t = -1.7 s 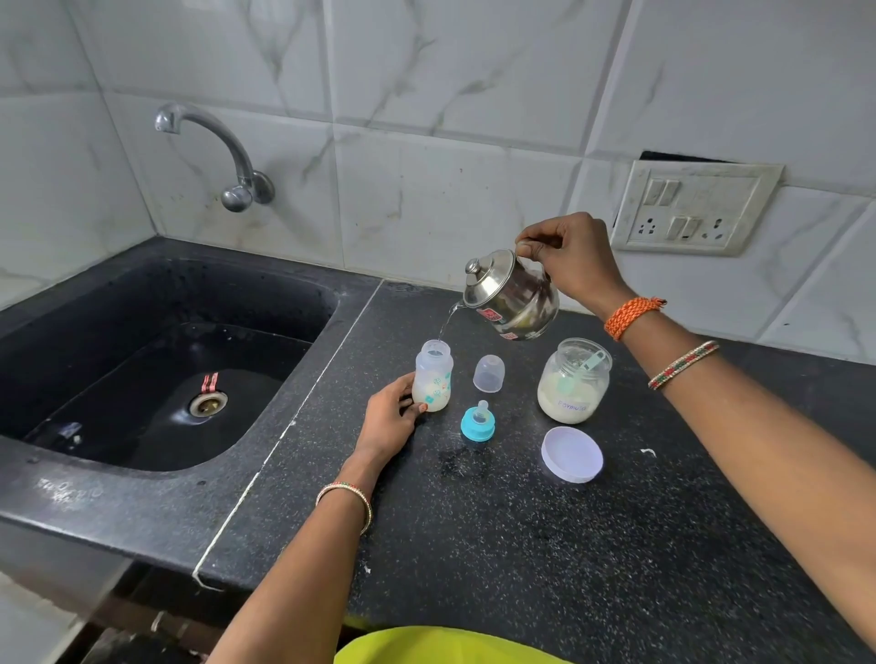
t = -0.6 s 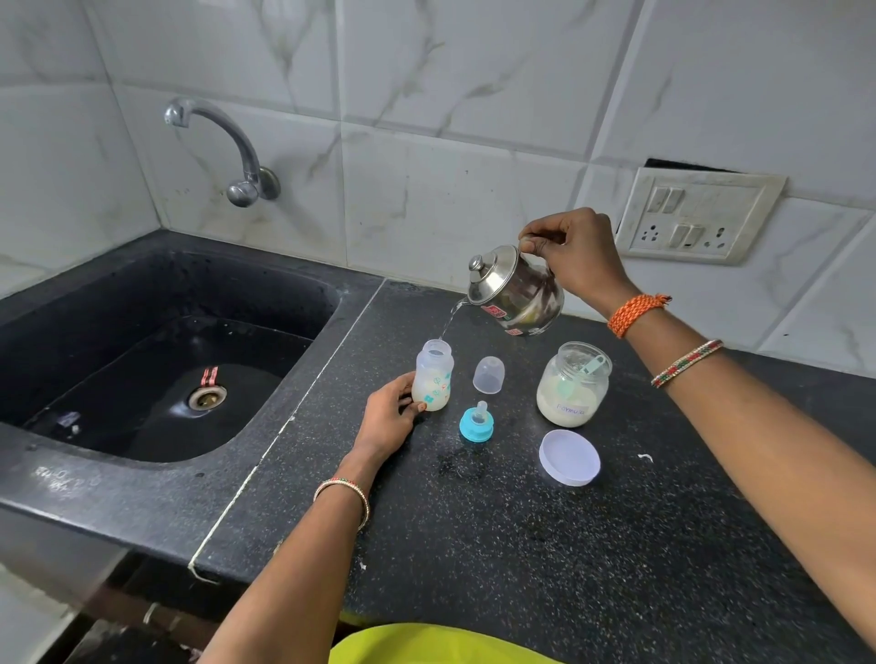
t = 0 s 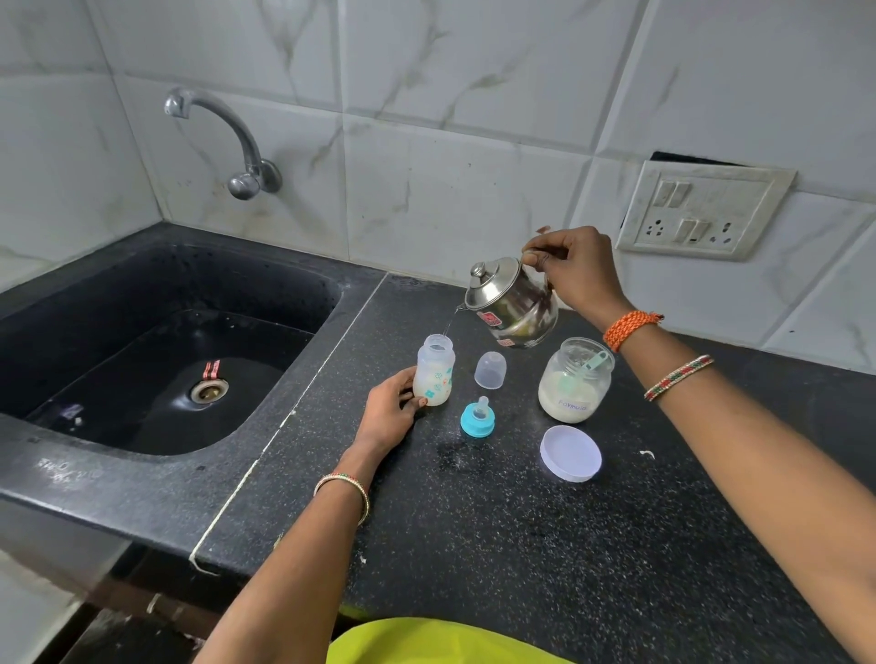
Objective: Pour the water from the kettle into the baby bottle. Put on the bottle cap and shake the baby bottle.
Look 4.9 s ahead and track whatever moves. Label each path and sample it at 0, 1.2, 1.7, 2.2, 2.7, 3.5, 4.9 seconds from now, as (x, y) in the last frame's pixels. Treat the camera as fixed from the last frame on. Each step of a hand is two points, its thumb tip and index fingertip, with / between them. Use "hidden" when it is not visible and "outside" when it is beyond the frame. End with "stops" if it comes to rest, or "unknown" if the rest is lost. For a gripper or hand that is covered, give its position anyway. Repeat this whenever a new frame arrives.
small steel kettle: (513, 303) (522, 279) (502, 282) stops
teal bottle ring with nipple: (478, 419) (478, 419) (478, 419) (478, 419) (475, 420) (443, 342) (432, 346)
left hand: (418, 404)/(420, 368) (495, 269)/(499, 267) (474, 272)/(477, 272) (481, 240)/(471, 231) (405, 320)/(398, 314) (449, 382)/(432, 365) (439, 390)/(435, 366)
right hand: (528, 254)/(528, 246) (551, 275)/(550, 269) (527, 282)/(528, 276) (549, 245)/(539, 235) (468, 400)/(472, 383) (436, 350)/(446, 331) (426, 358)/(440, 339)

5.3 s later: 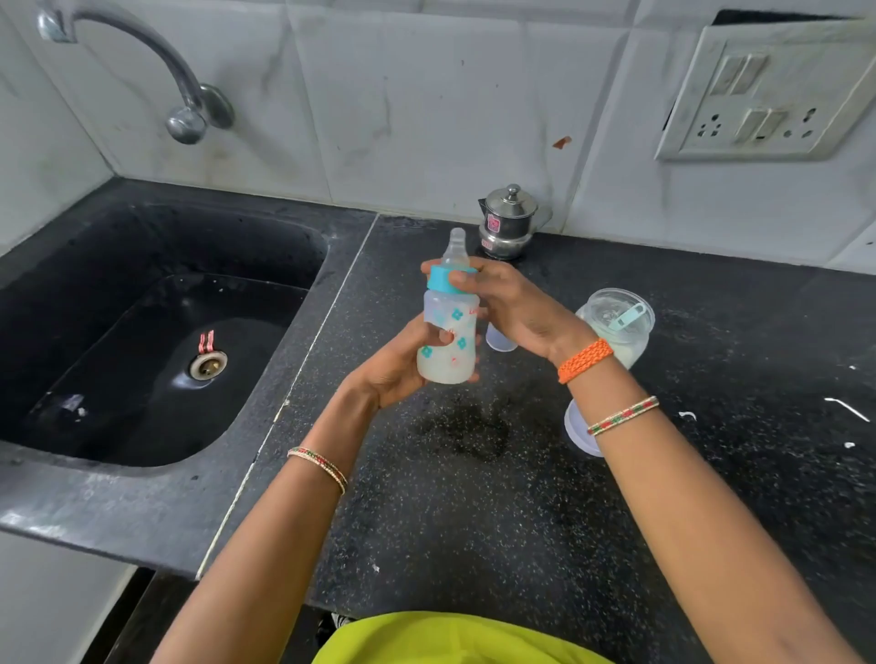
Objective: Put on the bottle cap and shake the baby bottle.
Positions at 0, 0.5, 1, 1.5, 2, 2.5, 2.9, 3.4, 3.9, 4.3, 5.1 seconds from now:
patterned baby bottle: (448, 338) (460, 336) (466, 355) (445, 346) (435, 356) (432, 357) (434, 360) (436, 364) (431, 363) (488, 302) (455, 232)
teal bottle ring with nipple: (452, 274) (481, 290) (480, 286) (450, 312) (434, 325) (437, 328) (435, 332) (431, 336) (431, 335) (535, 285) (504, 177)
clear dome bottle cap: (501, 338) hidden hidden hidden (496, 310) (433, 316) (432, 318) (432, 315) (434, 315) (553, 281) (527, 152)
left hand: (460, 344)/(476, 313) (487, 353)/(475, 329) (495, 371)/(498, 344) (481, 347)/(450, 326) (466, 355)/(433, 339) (454, 358)/(431, 342) (438, 349)/(431, 349) (441, 363)/(433, 363) (437, 383)/(430, 356) (377, 336)/(390, 307) (419, 245)/(446, 259)
right hand: (436, 286)/(422, 273) (444, 297)/(437, 299) (435, 311)/(430, 308) (430, 307)/(459, 267) (488, 313)/(505, 279) (421, 334)/(423, 304) (415, 327)/(425, 302) (417, 364)/(434, 300) (415, 362)/(434, 300) (498, 278)/(543, 275) (453, 223)/(522, 132)

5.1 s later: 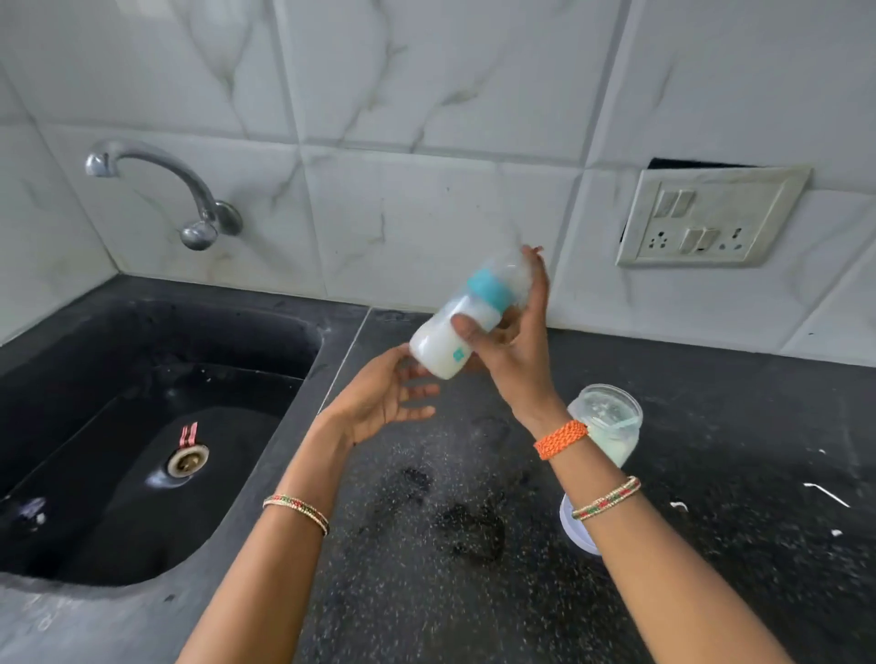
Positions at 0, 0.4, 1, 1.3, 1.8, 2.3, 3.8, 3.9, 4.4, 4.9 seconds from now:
patterned baby bottle: (449, 338) (454, 338) (471, 324) (451, 353) (498, 287) (581, 266) (515, 302) (490, 360) (474, 364) (517, 351)
teal bottle ring with nipple: (490, 289) (482, 292) (517, 265) (489, 297) (558, 263) (647, 270) (576, 265) (512, 303) (478, 312) (544, 303)
clear dome bottle cap: (509, 271) (497, 274) (538, 245) (506, 272) (583, 259) (679, 274) (609, 255) (524, 276) (480, 288) (555, 276)
left hand: (414, 346)/(439, 358) (424, 330)/(457, 339) (400, 338)/(425, 342) (409, 335)/(435, 334) (404, 329)/(427, 326) (410, 330)/(434, 327) (434, 335)/(455, 336) (442, 332)/(464, 339) (456, 348)/(466, 344) (436, 465)/(434, 422)
right hand: (448, 331)/(505, 256) (433, 334)/(525, 248) (483, 296)/(549, 228) (460, 328)/(539, 248) (520, 272)/(580, 247) (584, 274)/(647, 261) (538, 283)/(610, 235) (499, 328)/(538, 249) (451, 355)/(510, 282) (499, 327)/(524, 306)

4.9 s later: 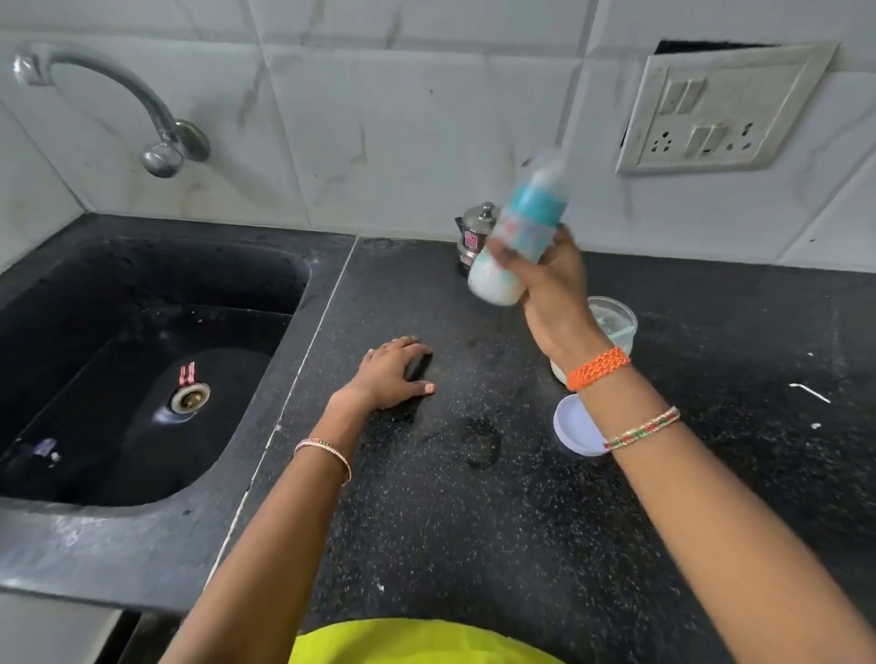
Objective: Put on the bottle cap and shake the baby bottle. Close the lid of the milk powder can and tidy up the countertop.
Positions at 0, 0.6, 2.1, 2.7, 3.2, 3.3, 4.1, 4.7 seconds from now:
patterned baby bottle: (509, 260) (580, 213) (512, 231) (476, 306) (518, 239) (471, 306) (453, 363) (458, 360)
teal bottle ring with nipple: (538, 205) (665, 205) (569, 164) (480, 237) (497, 250) (500, 253) (455, 333) (454, 332)
clear dome bottle cap: (549, 174) (707, 203) (594, 137) (483, 205) (505, 235) (509, 240) (457, 312) (456, 311)
round lavender jar lid: (579, 426) (579, 426) (579, 426) (579, 426) (579, 426) (579, 426) (579, 426) (672, 424)
left hand: (433, 385)/(429, 346) (431, 384)/(428, 347) (431, 382)/(429, 345) (431, 383)/(426, 344) (433, 386)/(429, 350) (430, 388)/(427, 353) (384, 381)/(406, 377) (542, 391)/(546, 373)
right hand: (490, 235)/(516, 212) (552, 191)/(602, 184) (544, 157)/(623, 117) (449, 252)/(488, 189) (561, 214)/(547, 222) (479, 257)/(491, 247) (438, 370)/(468, 304) (604, 454)/(621, 395)

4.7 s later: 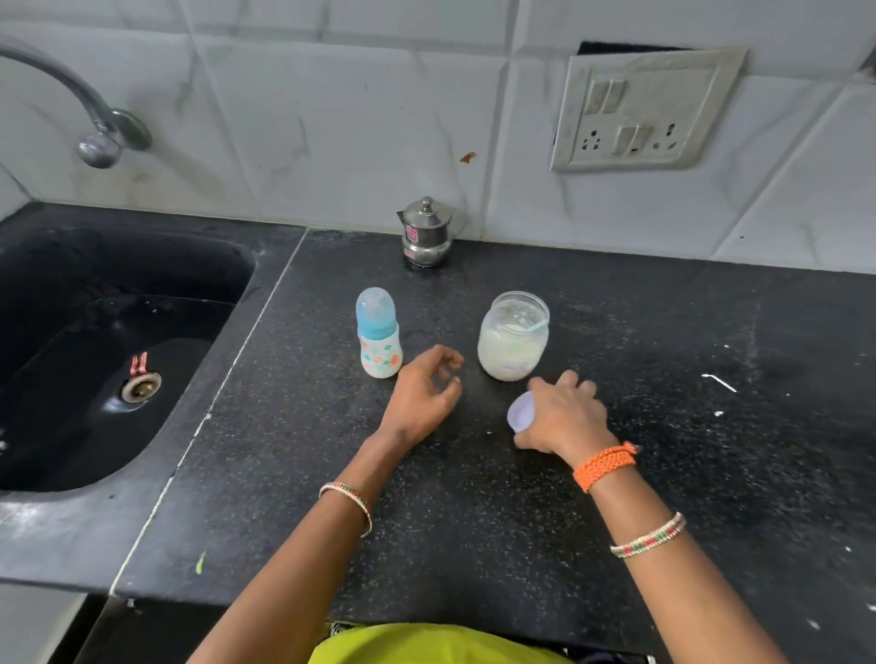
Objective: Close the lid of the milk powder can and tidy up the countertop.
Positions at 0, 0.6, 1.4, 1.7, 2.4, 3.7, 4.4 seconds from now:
patterned baby bottle: (381, 352) (381, 352) (381, 352) (381, 352) (381, 352) (381, 352) (443, 354)
teal bottle ring with nipple: (376, 324) (376, 324) (376, 324) (376, 324) (376, 324) (376, 324) (443, 326)
clear dome bottle cap: (375, 305) (375, 305) (375, 305) (375, 305) (375, 305) hidden (442, 305)
clear milk powder jar: (513, 337) (521, 341) (516, 340) (516, 340) (520, 345) (505, 240) (508, 246)
round lavender jar lid: (528, 412) (541, 300) (531, 308) (529, 312) (526, 316) (511, 206) (514, 218)
left hand: (458, 381)/(463, 364) (533, 356)/(504, 304) (531, 359)/(497, 308) (529, 358)/(497, 308) (535, 357)/(500, 310) (450, 214)/(454, 193) (370, 354)/(376, 344)
right hand: (514, 439)/(537, 384) (515, 331)/(516, 279) (512, 323)/(506, 299) (494, 295)/(530, 277) (524, 344)/(484, 306) (491, 252)/(497, 203) (424, 361)/(445, 336)

